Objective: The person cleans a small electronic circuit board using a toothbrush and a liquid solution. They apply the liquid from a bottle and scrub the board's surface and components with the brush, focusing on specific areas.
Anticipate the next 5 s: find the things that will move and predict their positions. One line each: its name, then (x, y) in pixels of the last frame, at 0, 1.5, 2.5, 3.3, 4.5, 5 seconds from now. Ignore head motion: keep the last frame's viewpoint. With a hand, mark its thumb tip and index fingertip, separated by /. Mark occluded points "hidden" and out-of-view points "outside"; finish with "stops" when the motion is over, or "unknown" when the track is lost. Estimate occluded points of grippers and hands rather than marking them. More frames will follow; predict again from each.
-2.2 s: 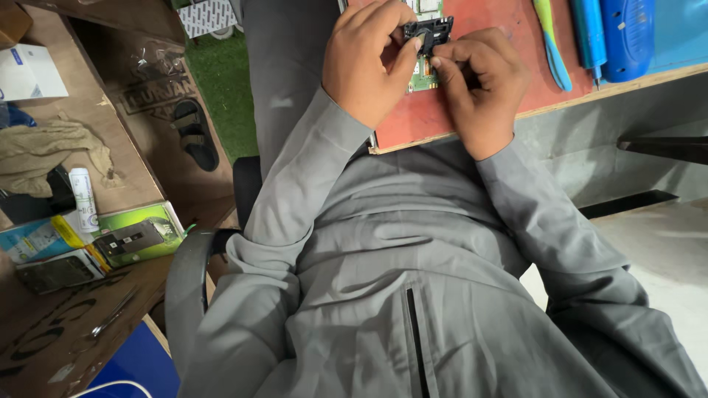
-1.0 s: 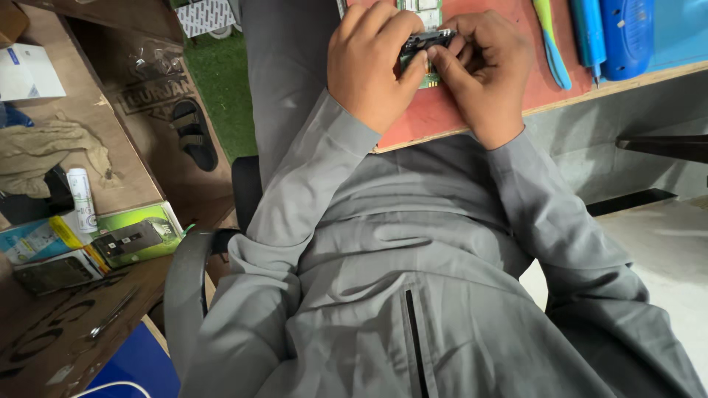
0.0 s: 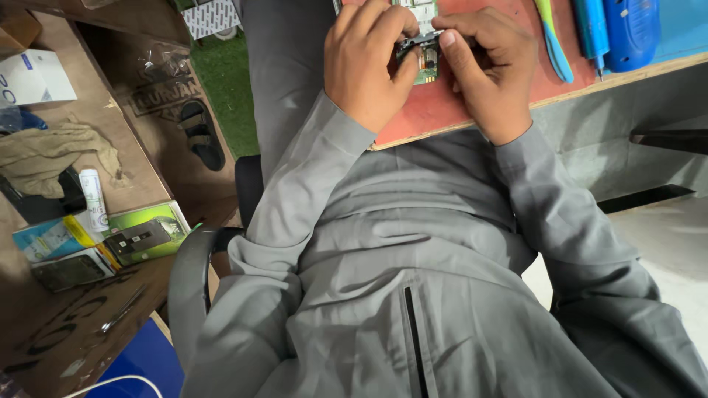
black speaker module: (420, 42) (425, 46) (423, 60) (425, 51) (425, 51) (426, 60)
left hand: (414, 52)/(408, 35) (401, 54)/(406, 41) (397, 86)/(405, 73) (403, 75)/(411, 56) (394, 65)/(409, 47) (395, 85)/(407, 70)
right hand: (447, 34)/(439, 31) (452, 47)/(446, 43) (446, 76)/(445, 62) (457, 55)/(452, 44) (457, 54)/(452, 50) (455, 70)/(452, 57)

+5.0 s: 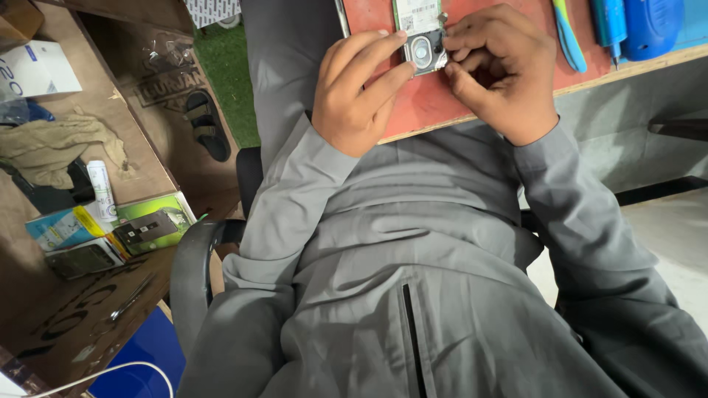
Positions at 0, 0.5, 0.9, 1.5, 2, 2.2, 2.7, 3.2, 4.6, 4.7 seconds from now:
green circuit board: (419, 11) (418, 10) (416, 11) (406, 4) (406, 6) (404, 6) (396, 4) (399, 6) stops
left hand: (393, 79)/(405, 63) (393, 78)/(404, 63) (402, 76)/(404, 64) (401, 79)/(398, 45) (399, 84)/(391, 50) stops
right hand: (456, 63)/(452, 49) (458, 65)/(453, 55) (452, 64)/(451, 54) (454, 57)/(454, 35) (448, 76)/(450, 52) (447, 76)/(448, 50) (444, 73)/(448, 46) (436, 75)/(445, 62) (429, 81)/(443, 46) (428, 82)/(428, 56)

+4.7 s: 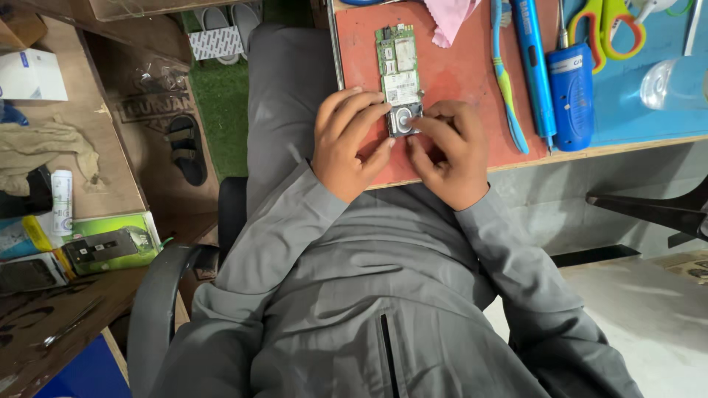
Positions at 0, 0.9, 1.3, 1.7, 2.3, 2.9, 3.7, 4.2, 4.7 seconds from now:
black speaker module: (405, 119) (402, 118) (402, 101) (405, 94) stops
left hand: (386, 140)/(386, 107) (388, 134)/(383, 103) (385, 112)/(385, 94) (396, 107)/(392, 94) (395, 102)/(388, 98) stops
right hand: (413, 140)/(415, 120) (412, 134)/(409, 118) (416, 106)/(414, 86) (425, 95)/(426, 84) (408, 110)/(417, 109) (405, 112)/(407, 102) (403, 112)/(417, 110) (445, 98)/(447, 89) (408, 112)/(415, 115)

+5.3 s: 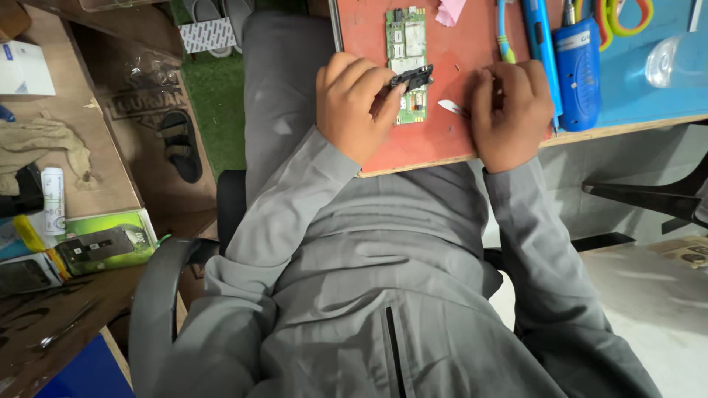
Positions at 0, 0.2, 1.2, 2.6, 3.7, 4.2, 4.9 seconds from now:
small scalpel blade: (456, 109) (456, 109) (460, 113) (434, 102) (435, 82) (436, 81) hidden
left hand: (400, 88)/(391, 82) (400, 88)/(394, 79) (400, 97)/(397, 85) (403, 90)/(396, 73) (398, 83)/(400, 68) stops
right hand: (486, 74)/(490, 72) (501, 71)/(496, 65) (469, 124)/(475, 109) (437, 111)/(444, 103) (446, 88)/(447, 84) (448, 84)/(446, 80) (437, 105)/(438, 92)

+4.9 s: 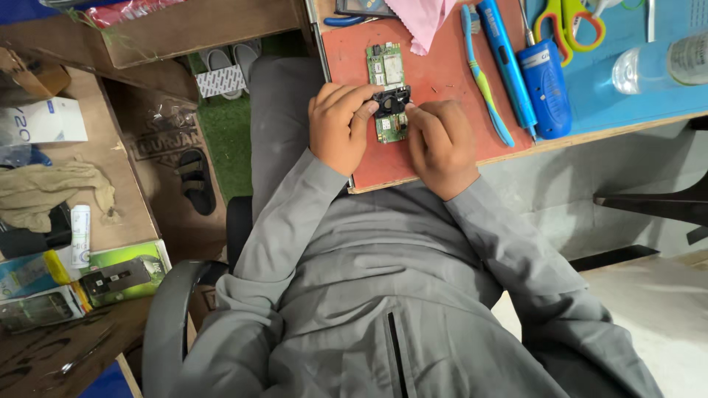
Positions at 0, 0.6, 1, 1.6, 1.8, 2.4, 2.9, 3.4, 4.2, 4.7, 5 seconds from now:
green circuit board: (388, 92) (388, 92) (388, 92) (392, 94) (397, 100) stops
black speaker module: (392, 101) (393, 98) (394, 100) (391, 108) (392, 113) (394, 110) (395, 107) (392, 107) (395, 106) (395, 109) (393, 117)
small scalpel blade: hidden hidden hidden hidden hidden hidden hidden (415, 94) (414, 94) (455, 93) (459, 112)
left hand: (374, 103)/(380, 92) (377, 107)/(383, 92) (378, 105)/(385, 92) (374, 116)/(384, 99) (373, 115)/(385, 100) (378, 107)/(384, 98) (379, 104)/(385, 95) (377, 106)/(385, 94) (380, 103)/(385, 97) (380, 108)/(388, 96) (370, 122)/(378, 108)
right hand: (414, 120)/(411, 108) (410, 120)/(404, 102) (412, 122)/(404, 104) (421, 113)/(417, 101) (417, 115)/(416, 104) (418, 114)/(417, 104) (424, 106)/(416, 99) (423, 97)/(413, 96) (422, 96)/(416, 92) (465, 91)/(462, 89) (473, 115)/(467, 110)

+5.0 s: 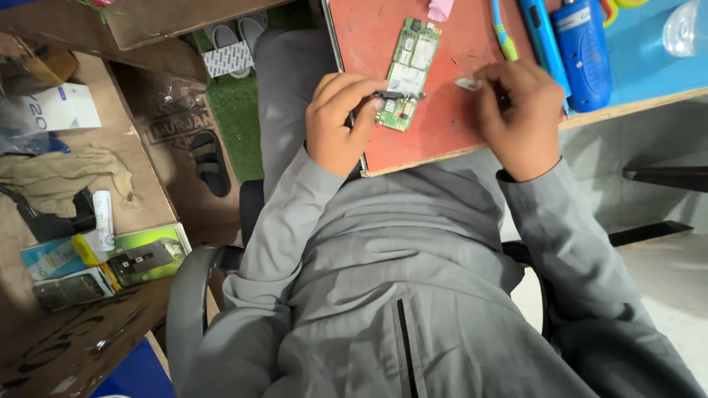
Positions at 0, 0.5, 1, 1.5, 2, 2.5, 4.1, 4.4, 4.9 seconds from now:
clear plastic bottle: (697, 28) (697, 28) (697, 28) (697, 28) (697, 28) (697, 28) hidden (492, 230) (492, 237)
left hand: (374, 102)/(381, 86) (381, 95)/(378, 82) (380, 93)/(386, 78) (377, 97)/(383, 83) (380, 96)/(380, 67) (402, 137)/(382, 96) (395, 139)/(385, 123) (396, 133)/(389, 124) (399, 132)/(391, 126)
right hand: (490, 88)/(484, 82) (469, 93)/(478, 97) (467, 94)/(476, 92) (468, 92)/(477, 92) (469, 92)/(479, 93) (495, 88)/(499, 83) unknown

